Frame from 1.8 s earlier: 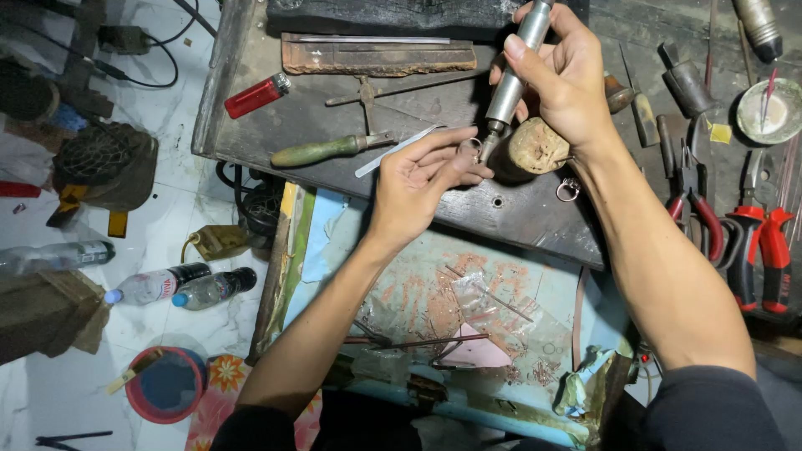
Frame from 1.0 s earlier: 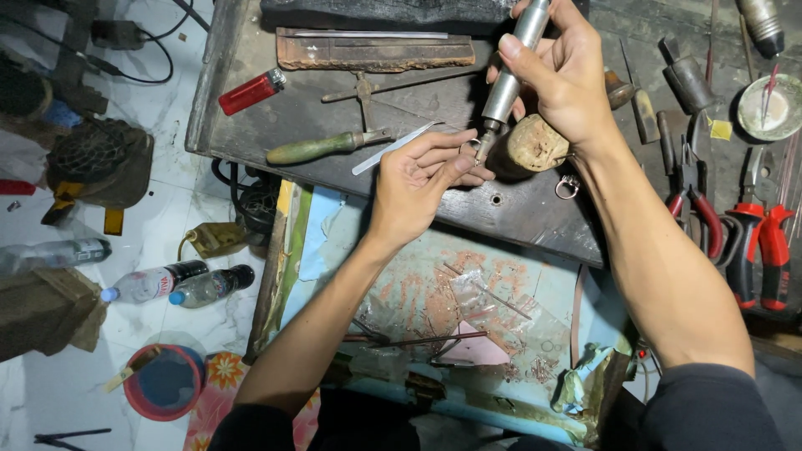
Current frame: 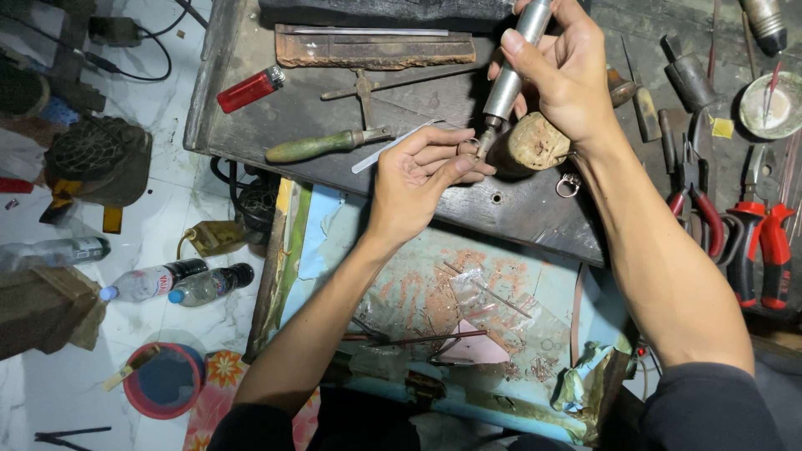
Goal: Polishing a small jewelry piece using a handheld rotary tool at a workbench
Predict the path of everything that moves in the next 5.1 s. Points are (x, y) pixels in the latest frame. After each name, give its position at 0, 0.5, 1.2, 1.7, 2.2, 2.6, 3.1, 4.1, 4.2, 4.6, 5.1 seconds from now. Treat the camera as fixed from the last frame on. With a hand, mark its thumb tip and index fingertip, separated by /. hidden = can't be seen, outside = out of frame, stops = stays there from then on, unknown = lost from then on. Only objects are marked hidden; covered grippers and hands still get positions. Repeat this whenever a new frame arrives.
left hand: (472, 160)/(472, 138) (473, 163)/(467, 145) (473, 163)/(465, 149) (472, 164)/(466, 150) (472, 165)/(465, 153) (477, 167)/(475, 148) (475, 165)/(472, 149) (474, 164)/(467, 153) (474, 164)/(468, 151) (474, 163)/(468, 150) (471, 160)/(470, 140)

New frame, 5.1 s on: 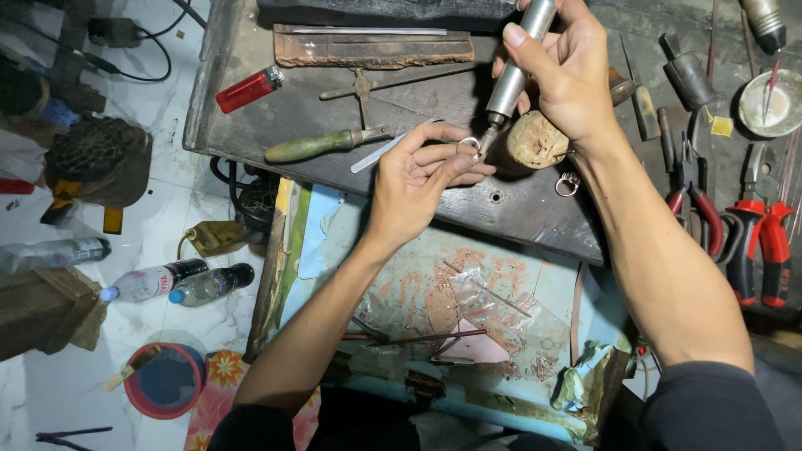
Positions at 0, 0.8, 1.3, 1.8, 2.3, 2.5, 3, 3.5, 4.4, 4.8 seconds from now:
small ornate ring: (469, 148) (469, 148) (476, 154) (477, 158) (478, 160) (479, 161) (477, 159) (477, 158) (466, 146) (469, 144)

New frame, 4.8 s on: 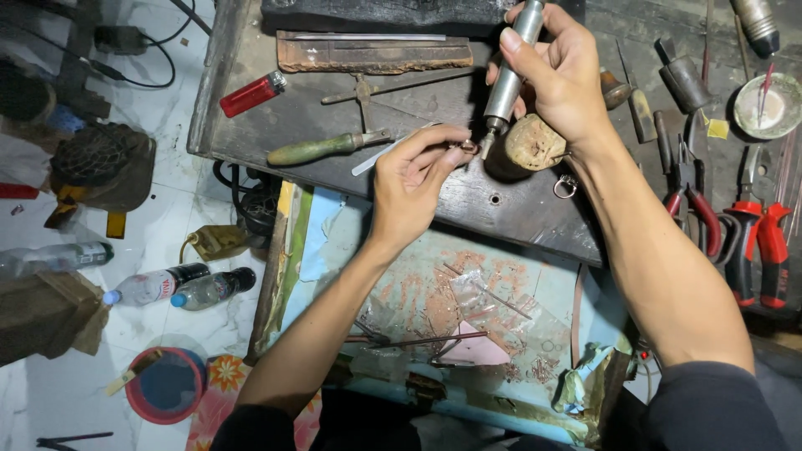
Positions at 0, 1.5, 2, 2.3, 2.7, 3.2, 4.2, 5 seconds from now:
left hand: (459, 153)/(469, 136) (462, 149)/(455, 155) (462, 149)/(453, 155) (466, 152)/(457, 154) (465, 150)/(461, 150) stops
right hand: (503, 36)/(512, 27) (496, 44)/(516, 30) stops

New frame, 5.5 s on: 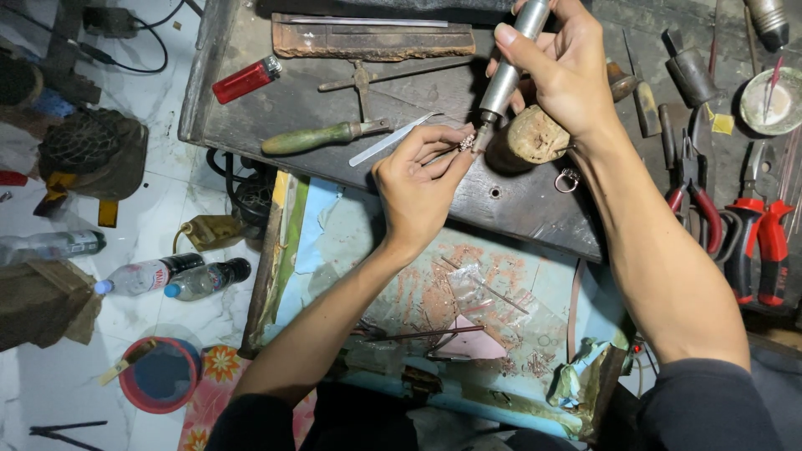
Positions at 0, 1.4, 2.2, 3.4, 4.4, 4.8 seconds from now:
silver rotary tool handpiece: (514, 56) (528, 49) (541, 43) (558, 31) (556, 38) (557, 38)
small ornate ring: (467, 142) (470, 129) (487, 128) (492, 118) stops
left hand: (472, 152)/(461, 140) (471, 147)/(468, 135) (484, 132)/(480, 124) (490, 125)/(491, 112) (488, 125)/(488, 118) (489, 127)/(485, 118)
right hand: (498, 32)/(519, 16) (516, 18)/(530, 7) (533, 7)/outside outside outside outside

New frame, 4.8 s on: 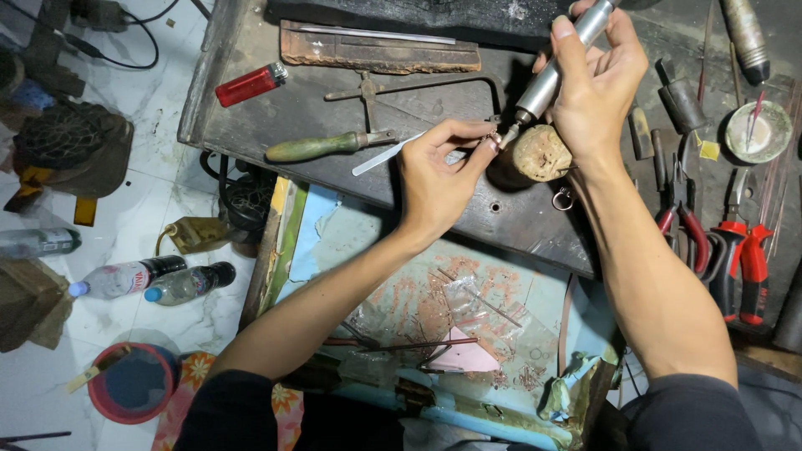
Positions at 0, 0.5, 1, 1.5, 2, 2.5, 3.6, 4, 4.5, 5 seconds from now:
silver rotary tool handpiece: (563, 63) (562, 62) (560, 61) (559, 63) (558, 62) (558, 61) (558, 63) (566, 56) (561, 46) (552, 47)
small ornate ring: (496, 139) (496, 137) (493, 139) (492, 135) (491, 135) (491, 135) (491, 136) (496, 146) (461, 166) (434, 180)
left hand: (494, 144)/(490, 135) (494, 142)/(492, 135) (496, 144)/(493, 134) (498, 143)/(488, 115) (497, 147)/(486, 115) (496, 147)/(487, 112) (496, 148)/(486, 119) (496, 150)/(491, 136) (458, 168)/(459, 160) (433, 193)/(424, 155)
right hand: (560, 21)/(576, 16) (561, 19)/(575, 18) (562, 16)/(578, 17) (556, 22)/(571, 16) (559, 16)/(574, 18) (560, 15)/(575, 19) (559, 18)/(574, 21) (576, 7)/(565, 22) (594, 5)/(544, 6) (582, 14)/(517, 23)

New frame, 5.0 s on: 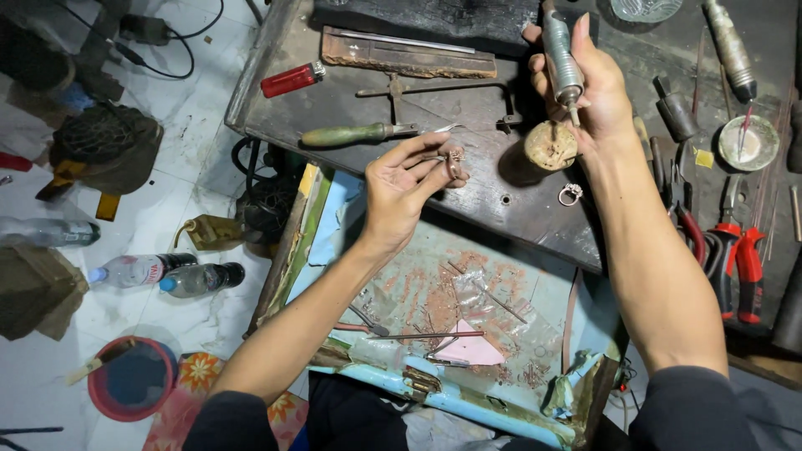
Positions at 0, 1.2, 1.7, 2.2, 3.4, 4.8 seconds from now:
silver rotary tool handpiece: (560, 55) (562, 74) stops
small ornate ring: (454, 160) (459, 169) (479, 193) (486, 197) (508, 202) (531, 226)
green polishing compound block: hidden hidden (643, 189) (643, 189) (630, 183) (586, 239)
left hand: (453, 171)/(446, 138) (460, 175)/(459, 156) (479, 197)/(475, 173) (491, 212)/(476, 190) (507, 209)/(505, 191) (532, 230)/(548, 202)
right hand: (586, 22)/(530, 33) (647, 91)/(650, 71) (611, 348)/(616, 337) (611, 331)/(612, 331) (616, 192)/(643, 174) (606, 261)/(595, 235)

